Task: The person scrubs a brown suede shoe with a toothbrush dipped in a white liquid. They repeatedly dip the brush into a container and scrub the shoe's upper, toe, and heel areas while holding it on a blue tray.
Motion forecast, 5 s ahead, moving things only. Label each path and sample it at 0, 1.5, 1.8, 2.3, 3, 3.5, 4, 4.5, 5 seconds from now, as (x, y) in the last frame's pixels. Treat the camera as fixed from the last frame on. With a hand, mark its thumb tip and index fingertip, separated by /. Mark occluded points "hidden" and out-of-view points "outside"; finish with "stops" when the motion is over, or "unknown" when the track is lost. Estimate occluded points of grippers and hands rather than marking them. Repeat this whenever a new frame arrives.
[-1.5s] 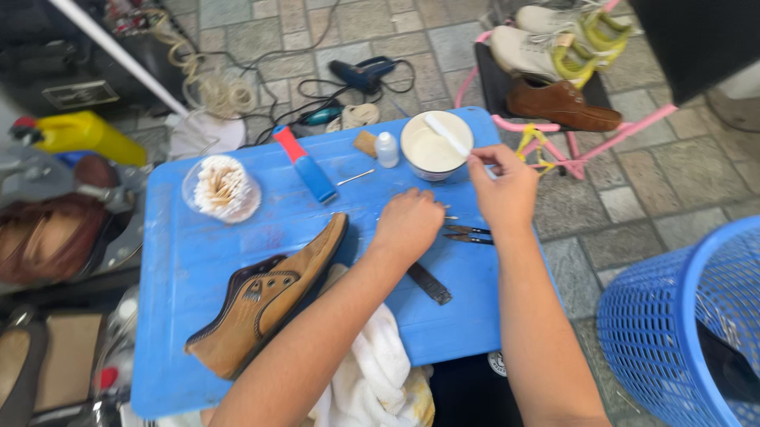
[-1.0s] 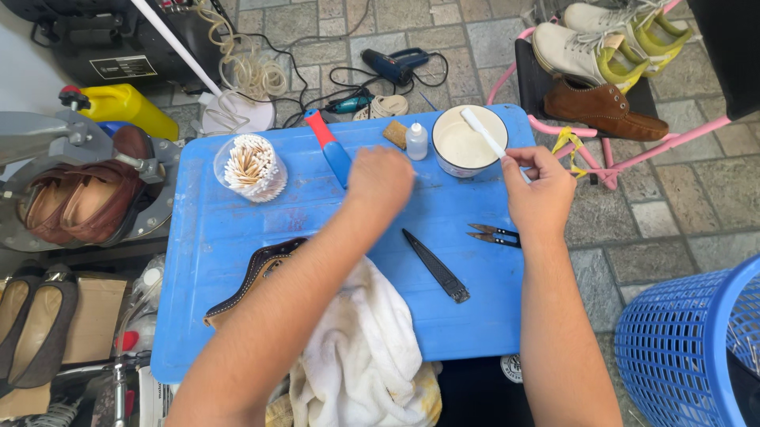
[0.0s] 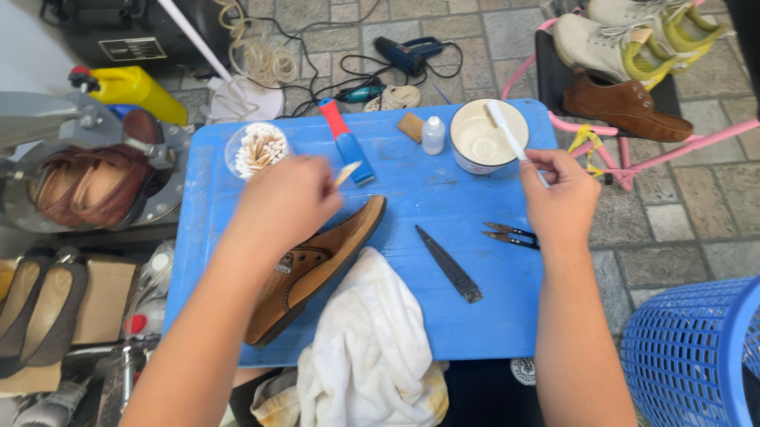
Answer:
brown suede shoe with dark stitched trim: (315, 268) (296, 267) (279, 251) (296, 237) (307, 245) (303, 245) (307, 243) (308, 248) (314, 243)
white toothbrush: (515, 144) (500, 142) (494, 150) (473, 176) (488, 142) (375, 233) (398, 196) (393, 211) (400, 201)
left hand: (332, 195)/(318, 191) (270, 282)/(247, 273) (275, 288)/(256, 285) (284, 253)/(278, 251) (278, 237)/(278, 242) (273, 235)/(279, 235) (277, 242)/(284, 241) (282, 248)/(283, 249) (308, 260)/(307, 265)
right hand: (525, 163)/(530, 154) (507, 158)/(519, 147) (505, 177)/(506, 161) (483, 208)/(477, 192) (504, 150)/(505, 144) (402, 251)/(391, 231) (418, 220)/(413, 209) (409, 232)/(410, 230) (417, 215)/(414, 207)

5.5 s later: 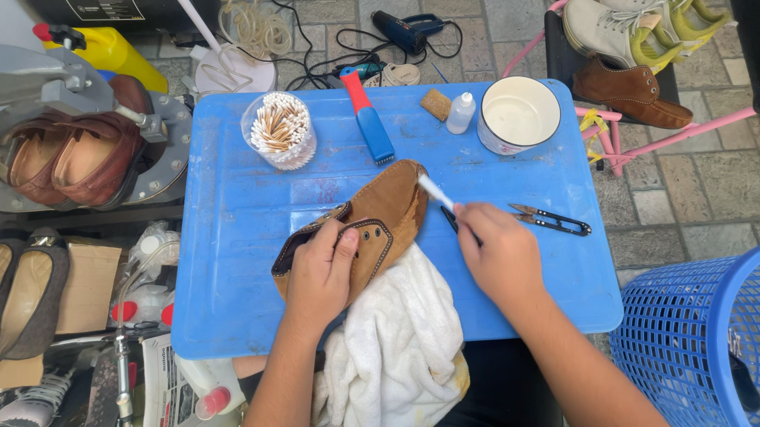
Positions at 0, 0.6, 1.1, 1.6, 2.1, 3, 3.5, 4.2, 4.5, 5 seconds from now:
brown suede shoe with dark stitched trim: (366, 228) (363, 228) (364, 228) (361, 227) (362, 226) (363, 229) (364, 230) (350, 232) stops
white toothbrush: (444, 199) (538, 126) (538, 136) (431, 226) (426, 234) (447, 223) (523, 132) (418, 234) (406, 230) (398, 239)
left hand: (352, 230)/(348, 244) (334, 221)/(336, 234) (350, 227)/(348, 242) (344, 222)/(345, 234) (356, 238)/(353, 244) (340, 231)/(342, 239) (322, 213)/(327, 230) (353, 248)/(327, 220) (350, 245)/(329, 217) (354, 246)/(333, 214)
right hand: (459, 222)/(457, 214) (555, 145)/(552, 137) (552, 154)/(552, 144) (449, 247)/(445, 235) (443, 253)/(439, 240) (473, 242)/(472, 233) (546, 136)/(549, 134) (435, 256)/(429, 236) (423, 256)/(420, 242) (426, 263)/(417, 246)

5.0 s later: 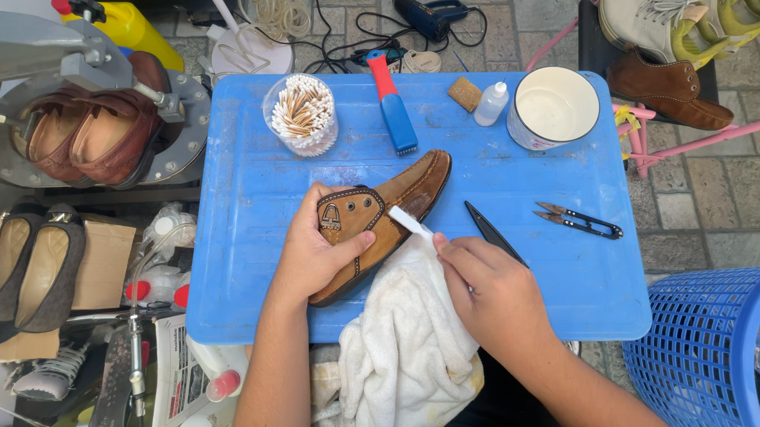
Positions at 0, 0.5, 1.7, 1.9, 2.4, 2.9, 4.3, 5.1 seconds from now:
white toothbrush: (422, 230) (443, 213) (452, 209) (477, 176) (575, 112) (561, 119) (474, 198) (472, 173)
right hand: (450, 256)/(442, 239) (458, 241)/(462, 241) (477, 233)/(474, 221) (488, 194)/(487, 179) (592, 121)/(589, 114) (574, 147)/(573, 129) (492, 221)/(490, 205) (492, 195)/(487, 183)

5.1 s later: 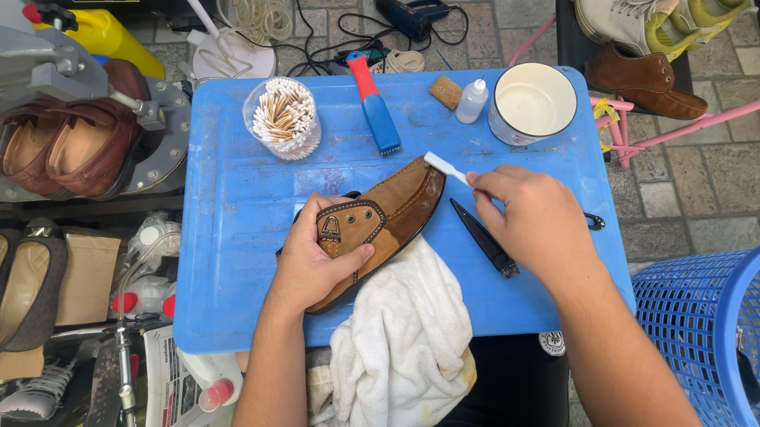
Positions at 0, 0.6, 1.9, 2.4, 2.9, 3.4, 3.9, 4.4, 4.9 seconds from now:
brown suede shoe with dark stitched trim: (370, 227) (370, 226) (374, 225) (373, 230) (372, 226) (360, 216) (345, 212) (347, 212) (351, 209)
white toothbrush: (457, 174) (457, 187) (465, 173) (467, 201) (441, 227) (548, 124) (531, 117) (411, 219) (378, 253)
left hand: (371, 248)/(351, 211) (375, 248)/(351, 213) (379, 254)/(356, 217) (378, 257)/(357, 222) (376, 255)/(353, 220) (356, 243)/(312, 222) (306, 236)/(299, 239) (304, 239)/(298, 243) (312, 240)/(304, 246)
right hand: (478, 196)/(472, 184) (474, 213)/(470, 199) (483, 194)/(479, 184) (487, 223)/(484, 211) (460, 249)/(459, 240) (565, 145)/(563, 135) (555, 129)/(547, 123) (433, 250)/(430, 228) (403, 281)/(393, 262)

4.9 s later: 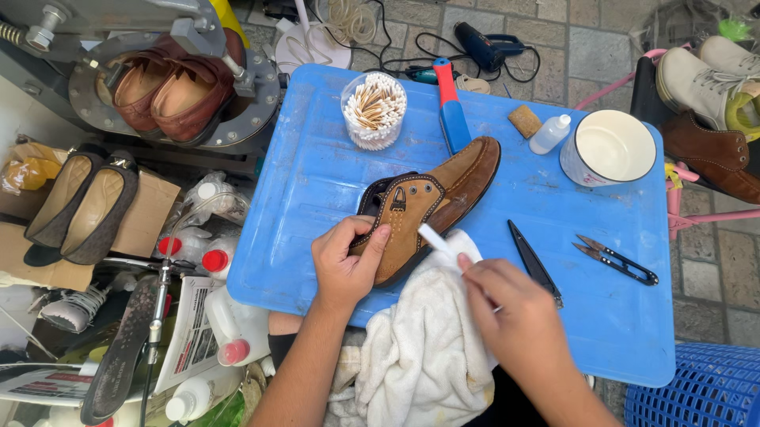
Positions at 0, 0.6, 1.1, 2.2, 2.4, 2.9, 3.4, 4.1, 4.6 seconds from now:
brown suede shoe with dark stitched trim: (423, 206) (423, 207) (415, 196) (441, 242) stops
white toothbrush: (450, 253) (471, 215) (448, 224) (504, 246) (508, 243) (521, 235) (523, 237) (523, 239) (535, 243)
red and blue brush: (451, 107) (451, 107) (451, 107) (451, 107) (448, 91) (479, 101) (297, 133) (322, 117) (322, 117)
left hand: (386, 225)/(376, 230) (384, 222)/(372, 227) (414, 246)/(373, 205) (408, 199)/(399, 191) (465, 132)/(447, 114) (486, 139)/(457, 129) (309, 169)/(282, 164) (363, 221)/(359, 219) (402, 383)/(384, 345)
right hand: (469, 285)/(464, 264) (484, 239)/(486, 230) (458, 249)/(461, 240) (502, 265)/(512, 248) (505, 268)/(517, 252) (516, 264)/(525, 246) (518, 262)/(525, 248) (516, 265)/(524, 250) (526, 270)/(536, 256)

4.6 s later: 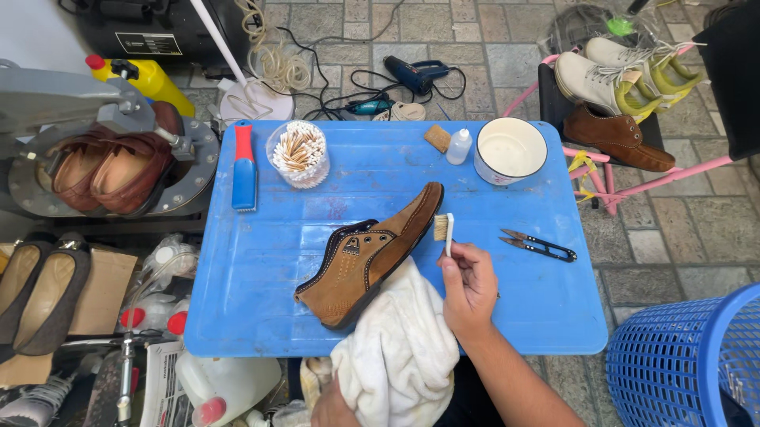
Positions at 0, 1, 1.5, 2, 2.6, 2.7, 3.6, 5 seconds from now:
brown suede shoe with dark stitched trim: (368, 257) (368, 257) (368, 257) (379, 245) (387, 235) (387, 236) (380, 227) (379, 229)
white toothbrush: (449, 238) (544, 157) (514, 151) (525, 138) (526, 150) (518, 147) (405, 247) (394, 262)
stained white towel: (394, 350) (440, 386) (416, 383) stops
left hand: (372, 397)/(350, 364) outside (482, 422)/(486, 405) (352, 252)/(335, 243) (391, 278)/(355, 253) (388, 281)/(354, 255) (369, 251)/(358, 213) (349, 245)/(361, 228)
right hand: (447, 263)/(452, 250) (552, 190)/(557, 173) (538, 159)/(531, 157) (543, 152)/(543, 146) (544, 163)/(540, 160) (536, 159)/(533, 155) (422, 268)/(420, 254) (410, 282)/(411, 278)

